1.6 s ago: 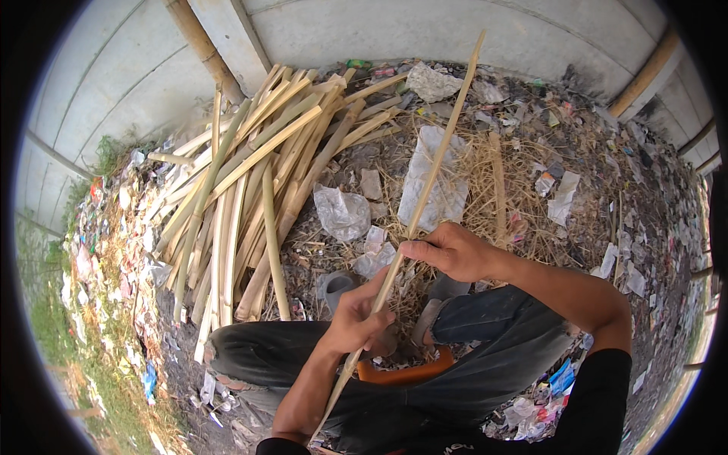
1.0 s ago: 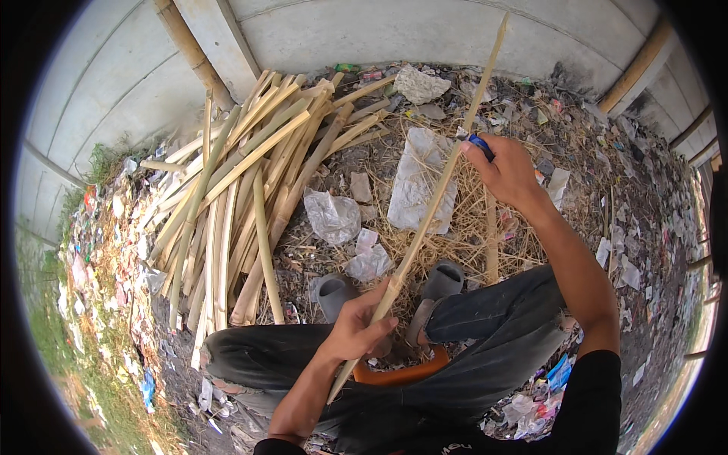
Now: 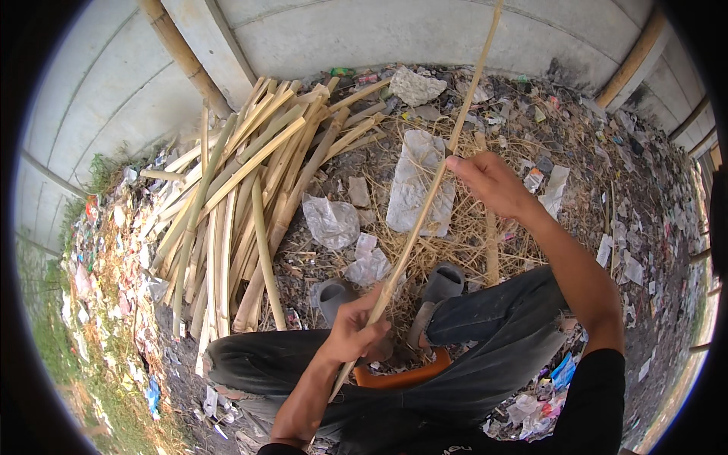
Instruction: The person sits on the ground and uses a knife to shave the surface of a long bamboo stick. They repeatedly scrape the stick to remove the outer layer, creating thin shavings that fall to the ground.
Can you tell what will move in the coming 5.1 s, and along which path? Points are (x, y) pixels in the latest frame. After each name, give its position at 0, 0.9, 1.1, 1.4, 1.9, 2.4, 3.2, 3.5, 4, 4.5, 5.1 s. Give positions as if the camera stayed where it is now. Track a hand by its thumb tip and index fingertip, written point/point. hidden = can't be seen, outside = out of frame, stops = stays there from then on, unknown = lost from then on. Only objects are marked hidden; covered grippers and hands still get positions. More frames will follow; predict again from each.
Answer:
long thin bamboo strip: (427, 208) (423, 209) (425, 206) (422, 209) (420, 210) (404, 206) (397, 209) (402, 211) (445, 219) (410, 216) (401, 201)
blue utility knife: (459, 165) (459, 168) (445, 170) (456, 173) (456, 180) (433, 265) (402, 244) (424, 202) (498, 115) (461, 134) (493, 174)
left hand: (386, 325)/(391, 282) (384, 326)/(388, 279) (384, 325)/(388, 280) (383, 327)/(388, 278) (383, 326)/(387, 278) (377, 319)/(381, 274) (372, 317)/(385, 275) (377, 322)/(387, 277) (395, 336)/(406, 294) (379, 332)/(385, 285) (374, 330)/(379, 279)
right hand: (447, 166)/(470, 190) (437, 173)/(466, 189) (435, 178)/(464, 203) (433, 183)/(462, 195) (433, 185)/(466, 202) (413, 275)/(460, 271) (400, 245)/(421, 237) (411, 219)/(427, 210) (486, 120)/(490, 132) (453, 138)/(465, 150) (495, 184)/(505, 178)

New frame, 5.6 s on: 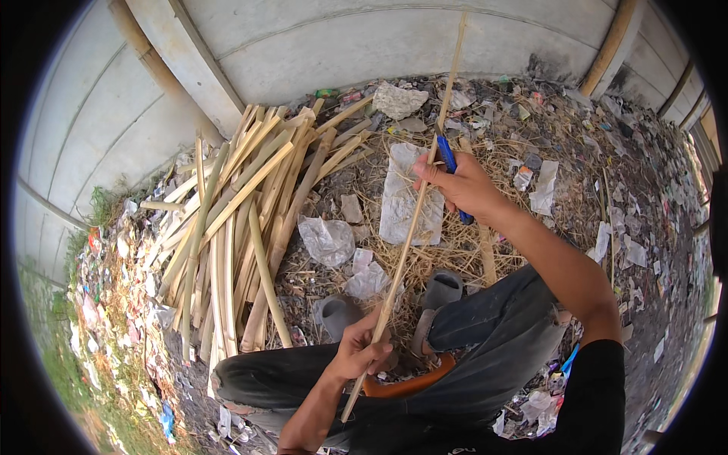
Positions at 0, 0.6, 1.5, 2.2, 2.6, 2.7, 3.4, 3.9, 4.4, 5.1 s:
long thin bamboo strip: (415, 216) (382, 249) (378, 260) (422, 254) (392, 255) (392, 255) (366, 264) (372, 261) (404, 262) (410, 260)
blue utility knife: (449, 162) (407, 224) (403, 189) (416, 186) (424, 185) (416, 189) (386, 217) (400, 190) (429, 161) (468, 125)
left hand: (386, 348)/(391, 300) (375, 329)/(380, 291) (368, 325)/(379, 294) (386, 344)/(395, 313) (382, 330)/(386, 298) (383, 329)/(386, 295) (368, 319)/(365, 289) (371, 322)/(367, 288) (387, 340)/(388, 304) (387, 340)/(387, 308)
right hand: (417, 166)/(420, 174) (375, 237)/(381, 242) (388, 206)/(410, 203) (492, 110)/(498, 131) (401, 188)/(413, 204) (393, 198)/(403, 213) (376, 235)/(395, 230) (386, 199)/(405, 198) (506, 108)/(508, 137) (459, 127)/(471, 144)

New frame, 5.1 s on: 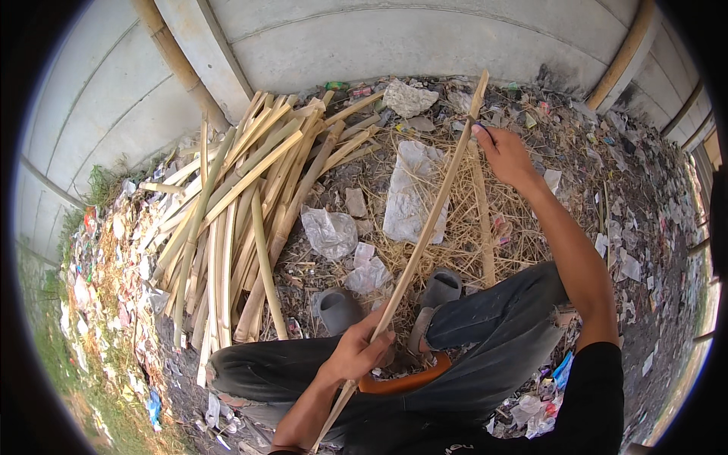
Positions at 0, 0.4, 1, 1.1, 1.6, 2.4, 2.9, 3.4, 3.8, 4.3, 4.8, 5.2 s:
long thin bamboo strip: (416, 256) (369, 260) (367, 262) (366, 262) (428, 268) (365, 274) (400, 267) (404, 268) (381, 285) (359, 285) (368, 297) (360, 291)
blue utility knife: (481, 127) (383, 268) (377, 274) (389, 226) (393, 214) (400, 193) (434, 168) (462, 147) (416, 199) (370, 302) (412, 161) (405, 221)
left hand: (389, 335)/(390, 303) (365, 319)/(359, 288) (364, 319)/(359, 285) (364, 320)/(360, 287) (397, 342)/(397, 306) (362, 313)/(357, 286) (383, 328)/(375, 297) (383, 327)/(387, 298) (371, 311)/(376, 284) (344, 298)/(362, 282) (357, 307)/(370, 287) (346, 304)/(366, 282)
right hand: (473, 129)/(482, 147) (383, 277)/(404, 267) (373, 274)/(394, 262) (382, 238)/(403, 235) (523, 120)/(528, 144) (378, 242)/(400, 240) (470, 111)/(479, 132) (442, 139)/(442, 159) (391, 202)/(400, 225) (369, 309)/(385, 294) (402, 163)/(423, 179) (397, 229)/(414, 227)

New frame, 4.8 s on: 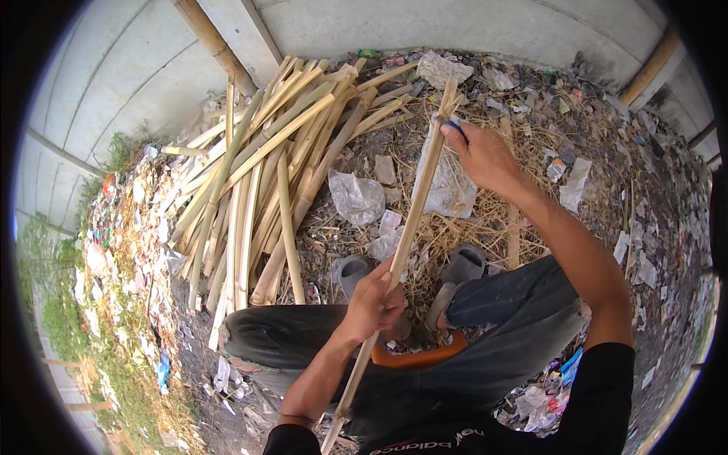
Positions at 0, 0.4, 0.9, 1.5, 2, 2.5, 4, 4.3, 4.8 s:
long thin bamboo strip: (398, 264) (391, 256) (406, 265) (386, 251) (393, 254) (404, 254) (387, 254) (395, 258) (397, 256)
blue utility knife: (454, 127) (446, 187) (462, 120) (397, 252) (417, 235) (451, 163) (405, 256) (435, 182) (439, 172)
left hand: (387, 273)/(401, 254) (376, 269)/(398, 248) (389, 285)/(405, 265) (370, 268)/(394, 252) (374, 273)/(399, 255) (389, 274)/(408, 259) (378, 278)/(383, 243) (397, 285)/(388, 249) (397, 286)/(392, 251)
right hand: (444, 129)/(464, 148) (437, 194)/(453, 195) (452, 122)/(466, 140) (394, 263)/(411, 242) (412, 248)/(437, 242) (442, 168)/(466, 187) (400, 266)/(424, 253) (426, 190)/(450, 200) (430, 181)/(453, 191)

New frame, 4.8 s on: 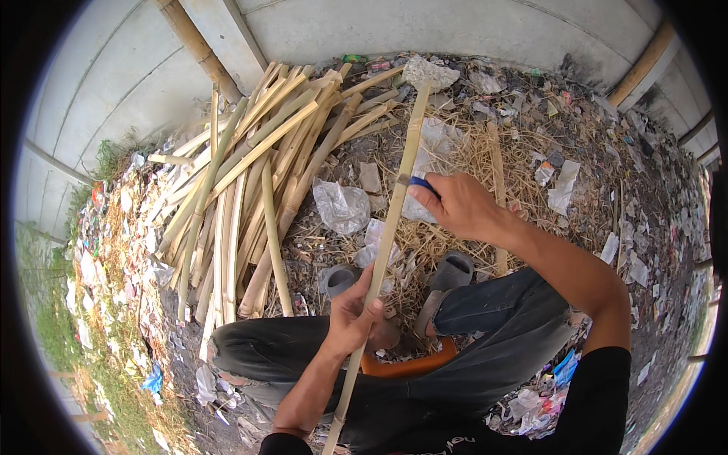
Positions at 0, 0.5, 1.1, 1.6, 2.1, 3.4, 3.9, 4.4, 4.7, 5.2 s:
long thin bamboo strip: (380, 268) (424, 273) (401, 280) (355, 324) (363, 327) (359, 337) (354, 331) (359, 335) stops
blue utility knife: (421, 183) (444, 161) (474, 133) (389, 269) (407, 211) (432, 151) (383, 271) (423, 204) (409, 219) (410, 217)
left hand: (381, 299)/(375, 263) (401, 324)/(404, 286) (393, 306)/(401, 271) (380, 291)/(369, 252) (383, 294)/(378, 270) (376, 295)/(365, 271) (372, 287)/(353, 265) (380, 289)/(362, 267) (382, 292)/(374, 269) (367, 296)/(341, 250)
right hand: (411, 193)/(436, 202) (508, 95)/(515, 122) (453, 132)/(446, 152) (383, 283)/(404, 268) (397, 218)/(417, 220) (421, 158)/(443, 171) (379, 283)/(404, 272) (400, 218)/(423, 218) (383, 238)/(390, 232) (387, 238)/(396, 240)

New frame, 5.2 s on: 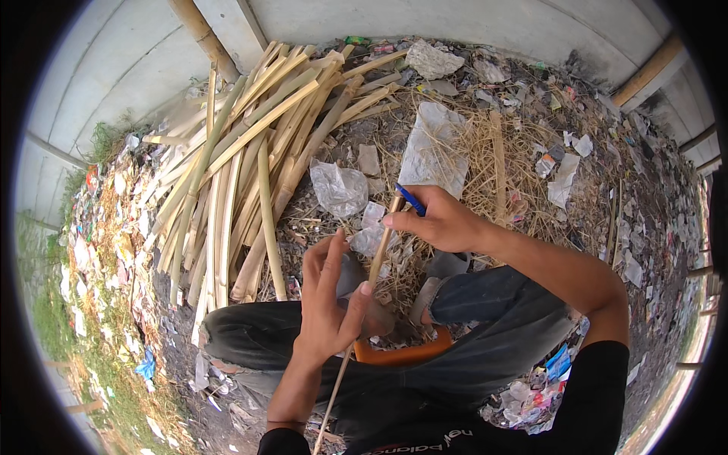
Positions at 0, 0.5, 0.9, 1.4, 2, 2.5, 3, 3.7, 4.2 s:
long thin bamboo strip: (359, 318) (362, 316) (374, 295) (363, 293) stops
blue utility knife: (412, 200) (419, 187) (444, 155) (427, 181) (404, 199) (409, 206) (408, 204) (403, 213) (418, 200)
left hand: (365, 281)/(339, 232) (312, 379)/(265, 421) (392, 291)/(379, 250) (381, 285)/(364, 243) (376, 286)/(364, 247) (378, 287)/(367, 249) (378, 284)/(368, 246) (376, 285)/(366, 247) (372, 286)/(367, 249)
right hand: (388, 221)/(396, 223) (395, 206)/(402, 215) (420, 163)/(425, 171) (413, 184)/(428, 189) (393, 204)/(411, 209) (390, 217)/(417, 218) (389, 219)/(420, 214) (387, 229)/(419, 218) (399, 209)/(422, 222)

